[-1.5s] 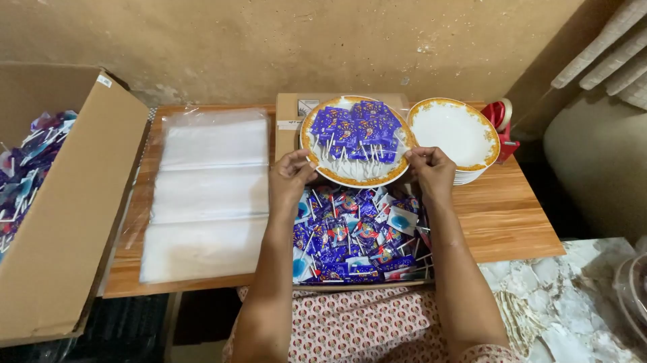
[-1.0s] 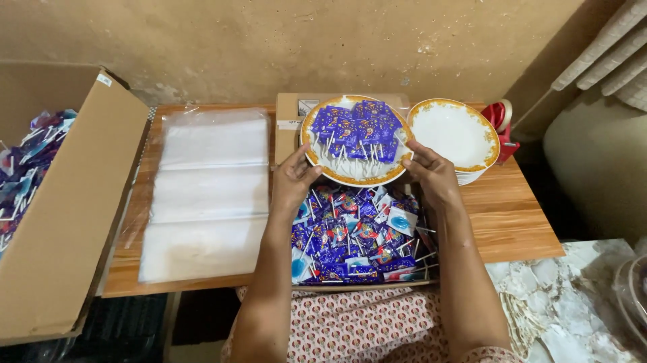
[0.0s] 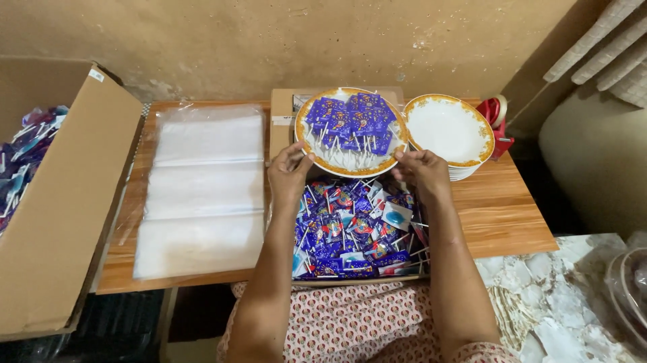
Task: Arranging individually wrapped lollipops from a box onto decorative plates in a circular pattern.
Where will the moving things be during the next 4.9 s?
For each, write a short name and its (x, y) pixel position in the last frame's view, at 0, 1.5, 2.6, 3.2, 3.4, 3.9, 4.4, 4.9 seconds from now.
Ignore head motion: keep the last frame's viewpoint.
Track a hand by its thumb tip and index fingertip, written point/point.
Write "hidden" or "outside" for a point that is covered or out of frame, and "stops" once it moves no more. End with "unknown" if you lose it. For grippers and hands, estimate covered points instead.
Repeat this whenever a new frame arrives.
gold-rimmed plate of purple lollipops: (352, 132) (348, 125) (348, 126) (345, 118) (344, 113) (346, 109) (349, 122) (349, 122)
clear plastic bag: (352, 141) (348, 137) (348, 138) (345, 132) (343, 132) (347, 139) (349, 147) (351, 158)
left hand: (316, 156)/(302, 140) (308, 158)/(286, 134) (305, 153)/(311, 142) (308, 162)/(323, 151) (304, 171)/(320, 158) (314, 194)/(325, 188) (307, 191)/(306, 186) (284, 202)/(291, 199)
right hand: (397, 153)/(405, 157) (399, 156)/(416, 149) (374, 155)/(380, 143) (369, 149)/(376, 132) (366, 145)/(373, 130) (369, 141)/(376, 128) (394, 219)/(403, 212) (395, 208)/(416, 184)

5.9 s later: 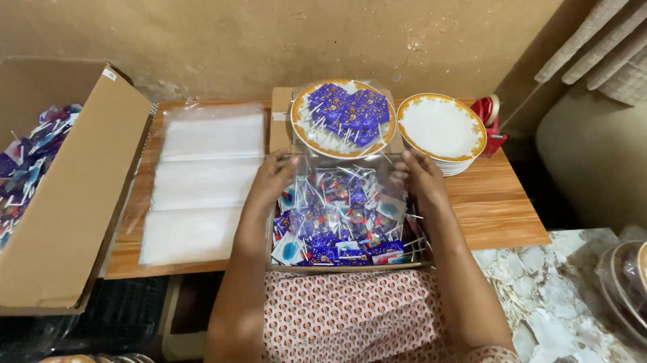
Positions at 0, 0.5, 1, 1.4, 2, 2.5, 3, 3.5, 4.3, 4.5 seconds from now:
left hand: (298, 157)/(287, 152) (308, 151)/(303, 150) (303, 131)/(307, 135) (302, 139)/(297, 142) (311, 154)/(305, 156) (323, 174)/(313, 158) (309, 175)/(311, 161) (287, 171)/(295, 156) (295, 167)/(302, 161) (296, 161)/(300, 154)
right hand: (405, 151)/(410, 150) (401, 149)/(400, 146) (388, 132)/(390, 140) (394, 135)/(395, 137) (383, 154)/(388, 155) (378, 176)/(379, 162) (392, 177)/(388, 164) (398, 176)/(404, 162) (389, 151)/(388, 157) (391, 149)/(387, 158)

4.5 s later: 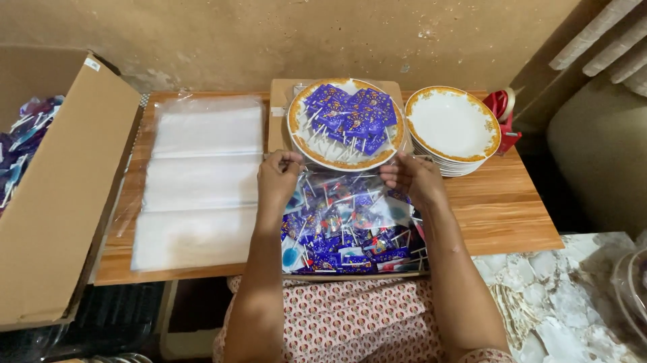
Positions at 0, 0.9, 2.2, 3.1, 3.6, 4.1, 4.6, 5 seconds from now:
gold-rimmed plate of purple lollipops: (346, 124) (347, 129) (381, 151) (387, 147) (361, 159) (351, 167) (354, 170) (382, 170)
clear plastic bag: (347, 154) (347, 149) (381, 151) (389, 147) (362, 159) (352, 167) (355, 171) (385, 172)
left hand: (296, 164)/(300, 157) (317, 154)/(310, 150) (340, 188)/(331, 158) (328, 160)/(348, 155) (320, 177)/(311, 158) (297, 168)/(304, 157) (301, 171)/(296, 150) (329, 167)/(334, 157)
right hand: (399, 151)/(394, 160) (396, 141)/(396, 149) (448, 148)/(414, 133) (468, 159)/(434, 126) (434, 145)/(409, 134) (404, 157)/(392, 155) (404, 160)/(393, 161) (444, 166)/(439, 164)

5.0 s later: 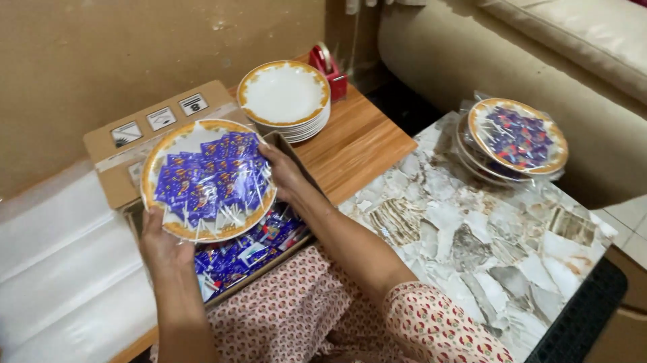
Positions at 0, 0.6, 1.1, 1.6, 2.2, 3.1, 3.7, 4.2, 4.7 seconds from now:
gold-rimmed plate of purple lollipops: (210, 180) (323, 132) (449, 122) (515, 118) (505, 118) (507, 130) (434, 188) (435, 185) (428, 189)
clear plastic bag: (210, 180) (325, 130) (449, 120) (517, 116) (506, 116) (511, 128) (435, 187) (436, 185) (429, 189)
left hand: (153, 207)/(153, 196) (250, 144)/(254, 130) (397, 125)/(393, 107) (464, 116)/(456, 97) (467, 119)/(458, 97) (448, 150)/(438, 116) (377, 195)/(374, 168) (386, 188)/(385, 164) (381, 184)/(373, 160)
right hand: (255, 146)/(251, 147) (365, 121)/(362, 120) (494, 124)/(484, 126) (563, 129)/(551, 127) (546, 130)/(559, 125) (549, 150)/(574, 135) (469, 205)/(489, 192) (462, 205)/(484, 193) (472, 200)/(498, 190)

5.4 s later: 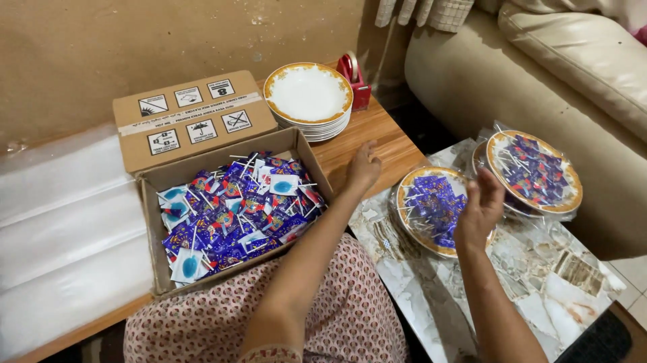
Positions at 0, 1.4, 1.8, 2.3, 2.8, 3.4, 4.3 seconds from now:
empty gold-rimmed plate: (307, 93) (310, 85) (302, 59) (203, 107) (192, 122) (190, 125) (157, 141)
left hand: (376, 161)/(374, 143) (293, 103)/(289, 88) (275, 82)/(238, 52) (171, 127)/(154, 123) (162, 145)/(142, 140) (160, 141)/(139, 142) (50, 289)/(16, 287)
right hand: (471, 181)/(485, 170) (340, 95)/(353, 87) (343, 76)/(358, 65) (260, 108)/(271, 93) (243, 120)/(259, 106) (244, 124)/(259, 105) (103, 243)/(95, 236)

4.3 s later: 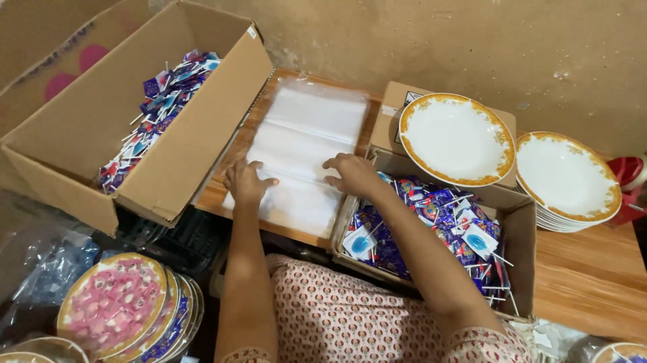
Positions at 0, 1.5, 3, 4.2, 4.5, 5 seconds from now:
clear plastic bag: (300, 156) (292, 151) (371, 35) (435, 141) (430, 138) (422, 134)
left hand: (275, 182)/(261, 166) (230, 130)/(236, 136) (270, 13)/(271, 7) (373, 135)/(375, 140) (369, 129)/(372, 143) (372, 139)/(355, 116)
right hand: (328, 179)/(326, 169) (306, 174)/(306, 172) (474, 8)/(477, 15) (484, 151)/(498, 134) (484, 149)/(505, 134) (467, 168)/(488, 134)

